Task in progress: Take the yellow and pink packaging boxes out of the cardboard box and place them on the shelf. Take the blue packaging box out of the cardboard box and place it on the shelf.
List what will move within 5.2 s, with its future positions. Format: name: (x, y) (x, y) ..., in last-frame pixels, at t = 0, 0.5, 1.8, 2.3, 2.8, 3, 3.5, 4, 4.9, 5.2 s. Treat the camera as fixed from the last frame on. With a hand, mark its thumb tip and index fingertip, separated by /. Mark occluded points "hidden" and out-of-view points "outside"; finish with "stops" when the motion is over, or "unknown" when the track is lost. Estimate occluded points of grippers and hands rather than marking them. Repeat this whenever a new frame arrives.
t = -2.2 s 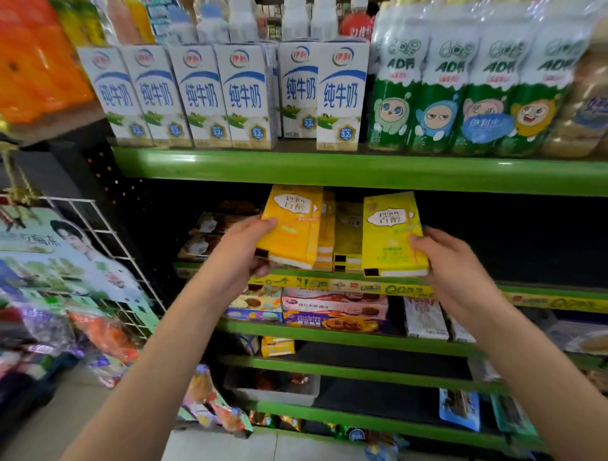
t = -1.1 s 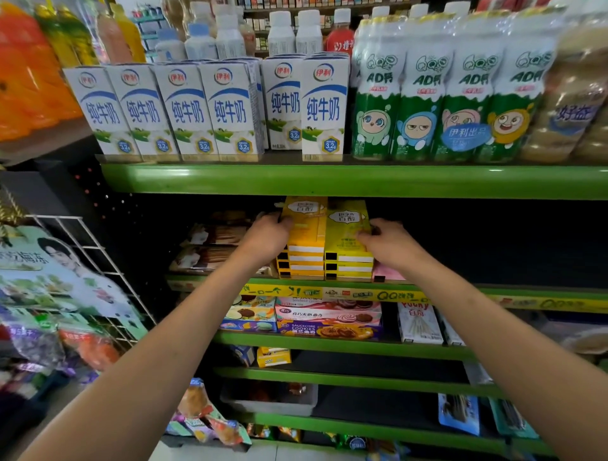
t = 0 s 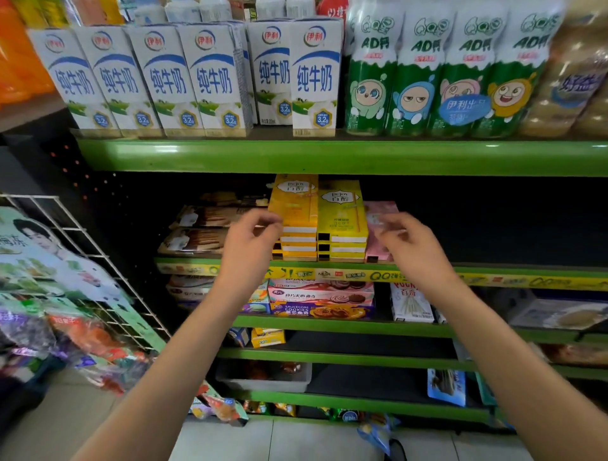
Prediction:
left hand: (278, 221)/(288, 219) (458, 335)/(475, 337) outside outside outside outside outside outside outside outside
right hand: (378, 228)/(375, 217) (545, 368)/(540, 361) outside outside outside outside outside outside outside outside

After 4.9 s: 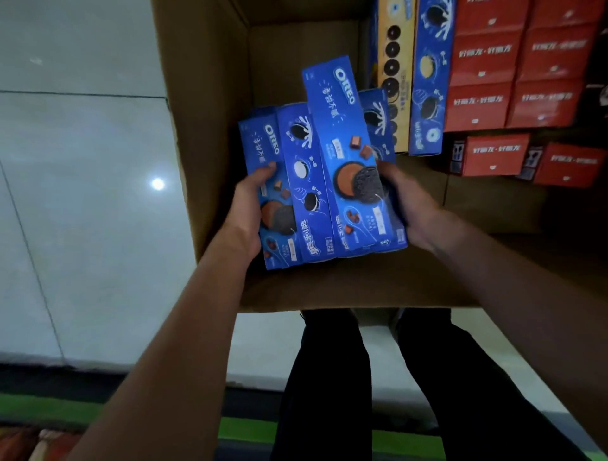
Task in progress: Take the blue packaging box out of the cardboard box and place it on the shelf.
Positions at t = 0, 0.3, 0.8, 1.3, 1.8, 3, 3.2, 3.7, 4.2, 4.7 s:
blue chocolate Oreo box: (349, 157) (341, 148) outside hidden hidden hidden hidden hidden hidden hidden
left hand: (277, 169)/(294, 177) (277, 171)/(283, 177) (87, 118)/(157, 128) unknown
right hand: (367, 166)/(351, 180) (381, 159)/(372, 152) unknown

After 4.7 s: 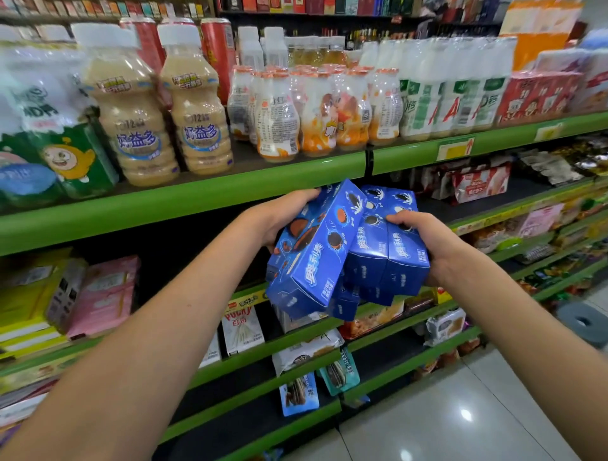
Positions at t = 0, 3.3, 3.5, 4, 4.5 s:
bunch of blue Oreo boxes: (361, 251) (350, 248) (348, 247) (349, 243) (332, 239)
blue chocolate Oreo box: (316, 247) (294, 235) (290, 241) (280, 243) (275, 241)
left hand: (324, 193)/(326, 225) (316, 183)/(320, 201) (316, 199)/(330, 203) (310, 205)/(322, 226) (306, 200)/(319, 221)
right hand: (383, 224)/(380, 233) (370, 225)/(370, 229) (365, 226)/(365, 227) (375, 219)/(374, 218) (359, 195)/(352, 197)

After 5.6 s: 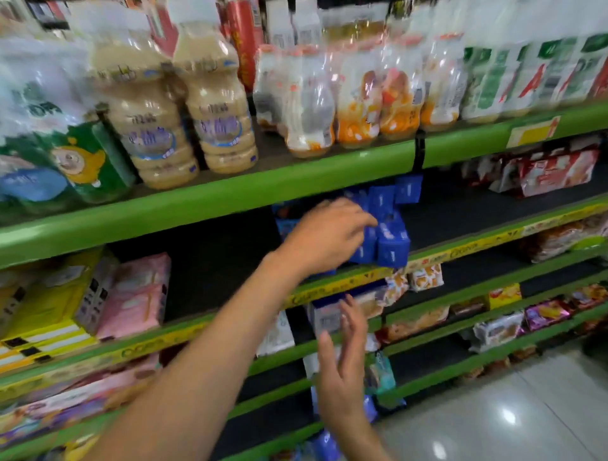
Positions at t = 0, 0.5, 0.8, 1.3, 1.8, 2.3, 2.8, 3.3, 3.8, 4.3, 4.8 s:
blue chocolate Oreo box: (293, 217) (293, 232) stops
left hand: (357, 229)/(369, 223) (223, 439)/(241, 441) outside outside outside outside outside outside outside outside outside
right hand: (323, 318)/(341, 290) outside outside outside outside outside outside outside outside outside outside

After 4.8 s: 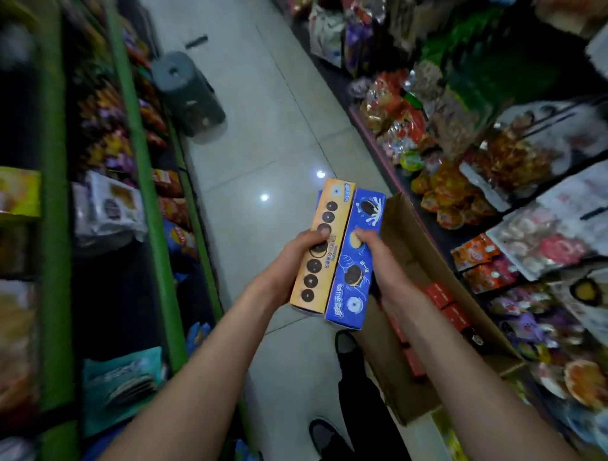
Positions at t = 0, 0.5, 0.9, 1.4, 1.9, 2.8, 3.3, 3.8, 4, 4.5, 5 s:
bunch of orange and blue Oreo boxes: (337, 252) (109, 205) outside outside outside outside outside outside outside stops
left hand: (330, 235)/(343, 249) outside unknown
right hand: (352, 233)/(337, 243) outside unknown

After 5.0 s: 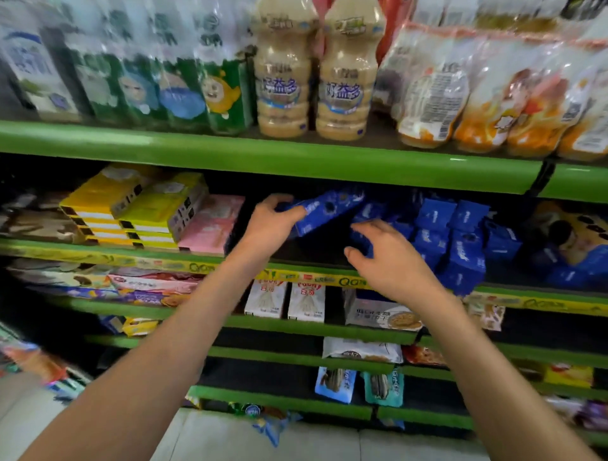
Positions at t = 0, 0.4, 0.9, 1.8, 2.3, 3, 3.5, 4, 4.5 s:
blue chocolate Oreo box: (321, 208) (304, 227) (303, 227) (302, 232) (300, 236) (297, 239) (298, 240) (301, 239) (292, 240)
left hand: (307, 212)/(297, 199) (264, 238)/(272, 219) (265, 242)/(271, 203) (267, 221)/(282, 213) (277, 239)/(293, 213) (274, 230)/(289, 221) (275, 231)/(289, 219) (246, 237)/(249, 216) (237, 235)/(241, 214)
right hand: (346, 247)/(351, 224) (314, 246)/(324, 215) (342, 243)/(355, 206) (340, 233)/(351, 207) (341, 231)/(350, 213) (341, 228)/(340, 220) (342, 228)/(341, 220) (344, 227)/(346, 217) (338, 238)/(344, 217)

